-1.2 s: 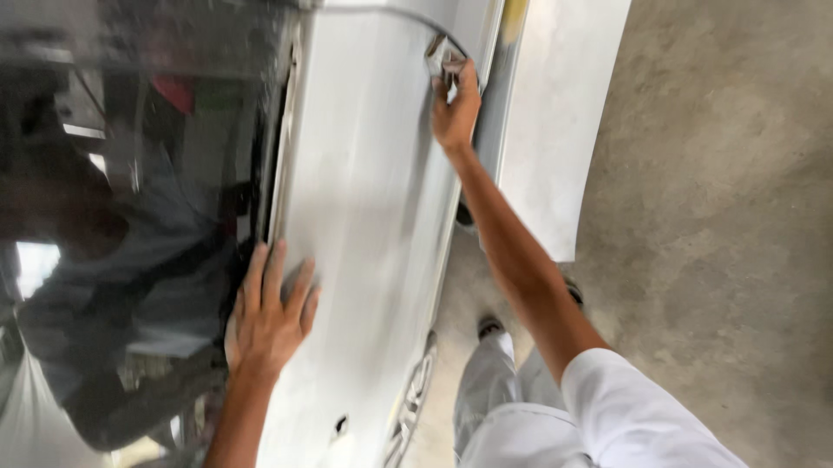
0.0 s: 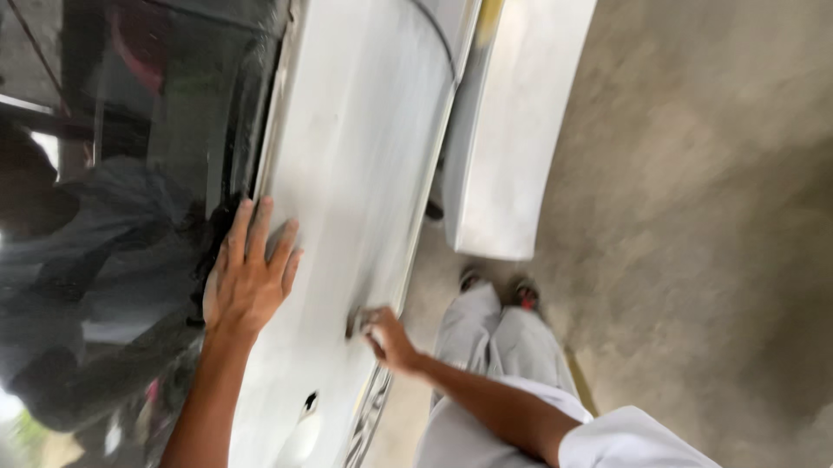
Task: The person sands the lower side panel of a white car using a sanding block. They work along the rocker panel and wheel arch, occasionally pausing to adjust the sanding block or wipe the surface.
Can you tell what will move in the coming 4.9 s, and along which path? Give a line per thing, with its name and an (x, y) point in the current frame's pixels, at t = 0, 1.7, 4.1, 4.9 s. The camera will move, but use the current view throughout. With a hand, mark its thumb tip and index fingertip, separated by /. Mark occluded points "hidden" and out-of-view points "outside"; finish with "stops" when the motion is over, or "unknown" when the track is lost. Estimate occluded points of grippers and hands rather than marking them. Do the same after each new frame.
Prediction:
small grey sanding pad: (363, 322) (439, 70) (429, 68) (399, 89)
left hand: (297, 249)/(295, 220) (356, 214)/(335, 203) unknown
right hand: (352, 320)/(349, 315) (423, 77)/(427, 69) (407, 91)/(408, 73) (401, 110)/(405, 99)

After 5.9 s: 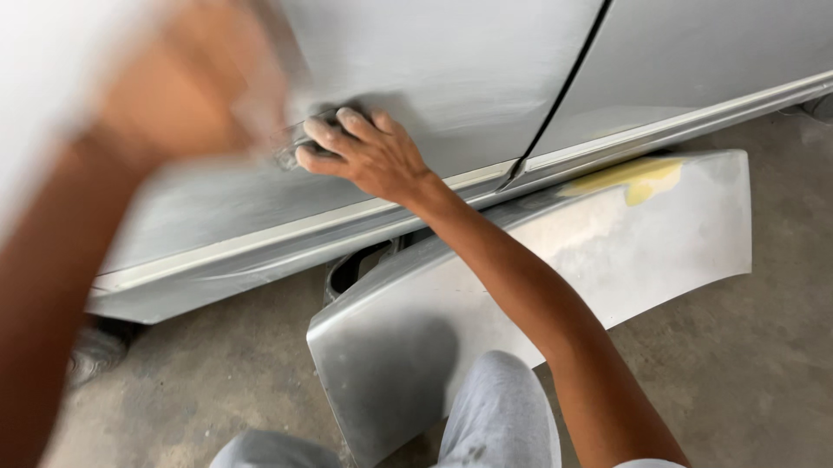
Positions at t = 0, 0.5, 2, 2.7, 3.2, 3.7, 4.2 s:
small grey sanding pad: (307, 140) (314, 136) hidden (494, 79) (466, 77) (352, 125) (352, 94)
left hand: (285, 89)/(300, 43) (311, 151)/(330, 158) (480, 128)/(486, 134) (472, 117)/(497, 108) (449, 122)/(486, 102) (385, 145)/(363, 97) (368, 111)/(355, 70)
right hand: (336, 145)/(319, 155) (399, 233)/(397, 225) (398, 388)/(397, 360) (396, 388)/(393, 364) (392, 379)/(388, 357) (406, 372)/(400, 352) (421, 373)/(413, 351)

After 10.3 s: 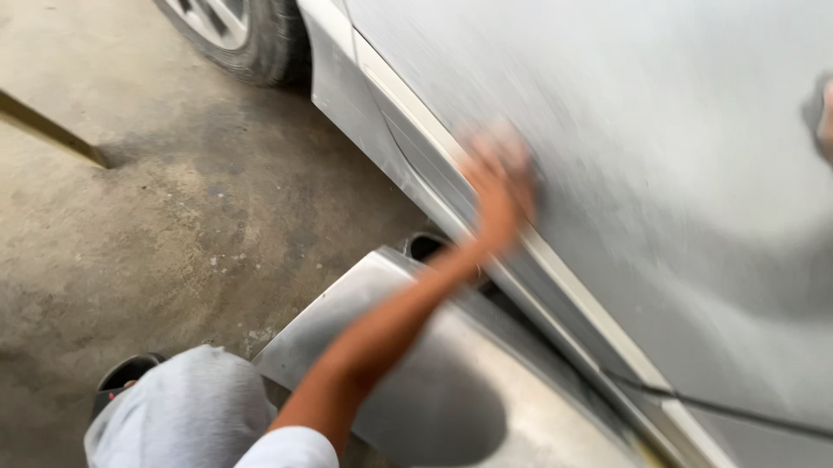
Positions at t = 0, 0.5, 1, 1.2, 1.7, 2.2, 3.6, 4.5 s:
small grey sanding pad: (505, 149) (481, 137) (485, 121) (492, 113) (406, 69) (341, 61) (522, 83) (633, 227)
left hand: (510, 132)/(478, 101) (480, 107)/(440, 85) (505, 108)/(480, 92) (505, 115)/(499, 93) (422, 61)/(424, 46) (346, 68)/(348, 64) (312, 109)/(304, 103) (372, 94)/(371, 99)

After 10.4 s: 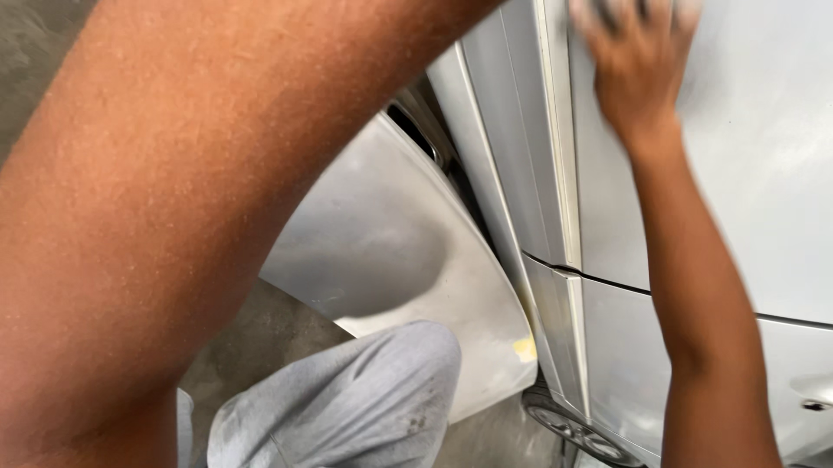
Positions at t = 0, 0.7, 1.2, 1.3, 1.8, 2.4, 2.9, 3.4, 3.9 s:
small grey sanding pad: (620, 10) (616, 168) (588, 56) (601, 173) (585, 86) (605, 80) (581, 46) (580, 23) outside
right hand: (628, 72)/(593, 52) (611, 184)/(595, 169) (576, 100)/(568, 78) (583, 176)/(575, 161) (575, 119)/(558, 97) (593, 116)/(579, 91) (588, 94)/(568, 77) (605, 77)/(577, 58) (624, 49)/(595, 32)

